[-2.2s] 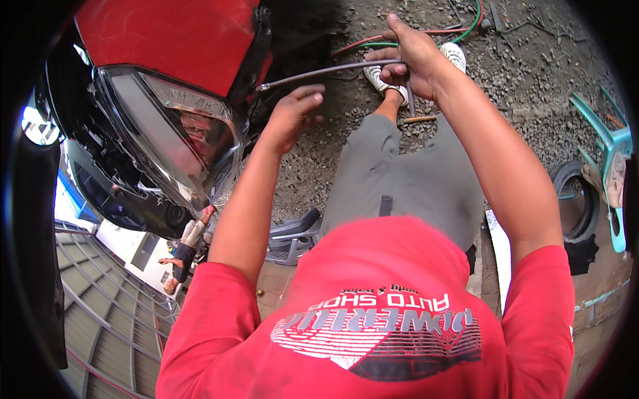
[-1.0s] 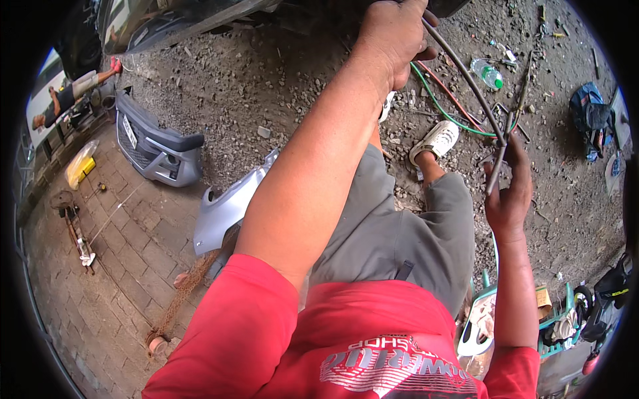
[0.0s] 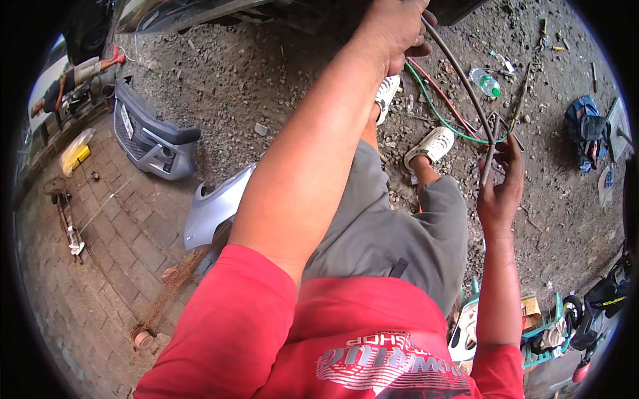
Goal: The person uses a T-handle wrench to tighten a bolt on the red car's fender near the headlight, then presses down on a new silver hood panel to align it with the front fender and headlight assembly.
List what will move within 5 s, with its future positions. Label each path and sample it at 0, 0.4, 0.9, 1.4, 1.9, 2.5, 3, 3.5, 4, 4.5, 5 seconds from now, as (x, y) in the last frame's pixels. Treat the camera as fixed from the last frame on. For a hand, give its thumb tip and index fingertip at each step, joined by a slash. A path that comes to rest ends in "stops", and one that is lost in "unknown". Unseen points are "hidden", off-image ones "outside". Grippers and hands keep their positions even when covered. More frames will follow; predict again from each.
metal T-handle socket wrench: (461, 75) (458, 73) (455, 74) (448, 75) (453, 75) (453, 71) (442, 67) (448, 67) (449, 65) (444, 65) (430, 64)
left hand: outside/(427, 20) outside/(423, 17) outside/(421, 15) outside/(413, 12) outside/(411, 10) outside/(421, 18) (431, 20)/(438, 45) (477, 77)/(476, 107) (475, 70)/(475, 102) (472, 67)/(469, 98) (458, 65)/(454, 93)
right hand: (492, 154)/(503, 136) (499, 146)/(505, 134) (500, 143)/(488, 135) (491, 130)/(476, 139) (502, 127)/(487, 138) (500, 126)/(484, 134) (484, 148)/(486, 141) (475, 165)/(494, 136) (488, 154)/(500, 139) (474, 162)/(500, 133) (477, 152)/(483, 139)

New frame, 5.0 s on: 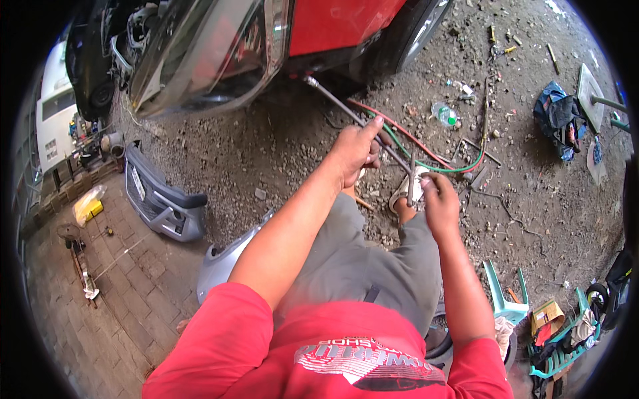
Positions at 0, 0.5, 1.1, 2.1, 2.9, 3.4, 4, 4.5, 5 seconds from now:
metal T-handle socket wrench: (363, 124) (365, 129) (361, 133) (364, 127) (365, 126) (363, 128) (370, 122) (369, 120) (376, 118)
left hand: (381, 118)/(386, 142) (373, 115)/(379, 139) (368, 115)/(373, 138) (365, 104)/(373, 128) (361, 105)/(371, 127) (360, 103)/(367, 125) (363, 98)/(371, 119) (362, 97)/(373, 117) (361, 177)/(368, 161)
right hand: (422, 185)/(428, 171) (415, 180)/(426, 170) (405, 177)/(412, 169) (415, 157)/(409, 166) (420, 178)/(439, 155) (424, 161)/(428, 148) (424, 148)/(406, 153) (420, 162)/(422, 161) (426, 144)/(430, 138)

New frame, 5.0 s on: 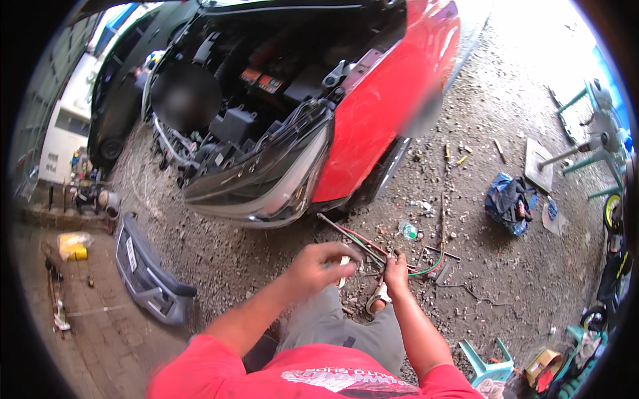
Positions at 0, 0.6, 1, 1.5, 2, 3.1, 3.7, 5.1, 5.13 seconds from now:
metal T-handle socket wrench: (355, 240) (359, 239) (356, 245) (362, 248) (363, 245) (361, 246) (356, 248) (437, 83) (418, 43)
left hand: (352, 268)/(355, 262) outside outside outside (184, 377)/(209, 373) (225, 354)/(248, 314) (346, 125)/(316, 114) (350, 124)/(327, 116) (350, 123)/(327, 115)
right hand: (389, 255)/(393, 250) (381, 266)/(392, 256) (384, 255)/(383, 261) (394, 256)/(413, 250) (392, 252)/(397, 253) (386, 261)/(384, 271) (381, 261)/(378, 267) (473, 110)/(482, 123) (456, 71)/(466, 85)

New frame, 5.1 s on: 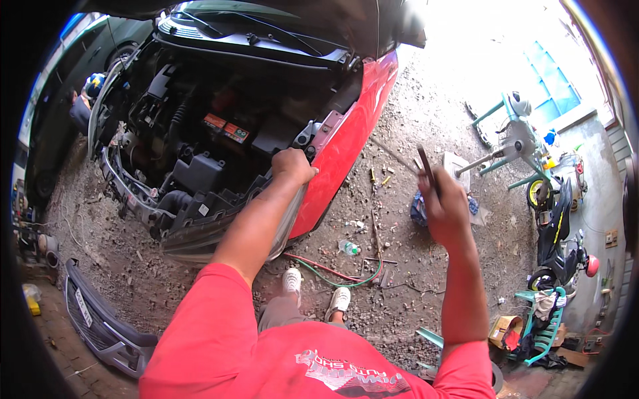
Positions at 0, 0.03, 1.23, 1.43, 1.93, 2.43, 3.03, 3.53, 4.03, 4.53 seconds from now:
metal T-handle socket wrench: (402, 162) (395, 135) (335, 95) (337, 97) (338, 108) (334, 114) (340, 104) stops
left hand: (318, 172)/(296, 165) (318, 172)/(297, 164) (318, 171)/(295, 161) (317, 173)/(293, 164) (318, 172)/(294, 166) (314, 174)/(290, 168) (335, 166)/(326, 164) (355, 148)/(351, 150) (296, 137)/(284, 147) (306, 144)/(289, 156)
right hand: (424, 180)/(427, 185) (417, 159)/(420, 164) (349, 64)/(353, 65) (340, 67)/(346, 72) (332, 72)/(338, 60) (307, 88)/(319, 70) (344, 49)/(336, 65) (340, 55)/(327, 68) (345, 52)/(330, 65) (349, 46)/(334, 59)

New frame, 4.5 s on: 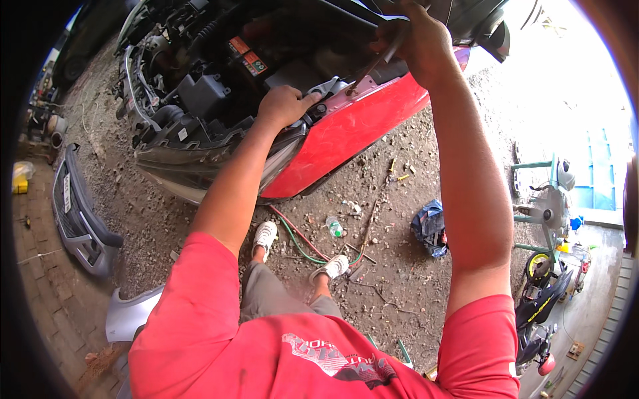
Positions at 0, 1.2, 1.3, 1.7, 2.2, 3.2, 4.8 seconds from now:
metal T-handle socket wrench: (369, 68) (372, 54) (357, 58) (350, 49) (356, 52) (460, 223) (202, 251)
left hand: (320, 101)/(297, 107) (337, 128)/(318, 111) (331, 128)/(312, 112) (326, 129)/(307, 111) (326, 126)/(308, 111) (303, 91)/(290, 88) (127, 274)/(126, 263)
right hand: (407, 2)/(384, 11) (399, 26)/(403, 10) (402, 23)/(409, 19) (365, 14)/outside (365, 22)/(382, 10) (449, 228)/(446, 232) (202, 258)/(201, 254)

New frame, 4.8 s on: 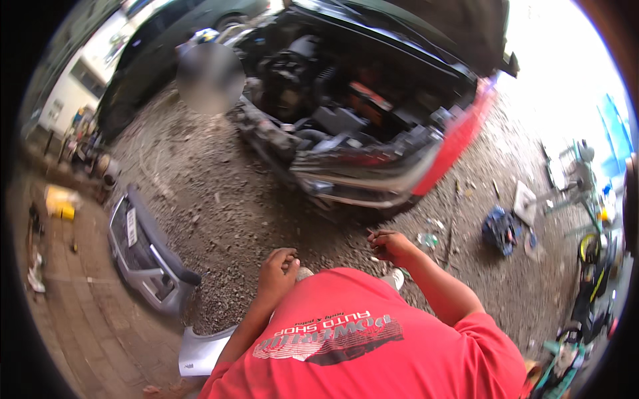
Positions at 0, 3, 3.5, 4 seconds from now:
thin metal hood prop rod: hidden (252, 28) (281, 43) (297, 42)
silver car hood: (439, 25) hidden hidden outside
left hand: (297, 261)/(294, 250) (249, 36)/(255, 35) (293, 55)/(296, 55) (311, 49)/(311, 46)

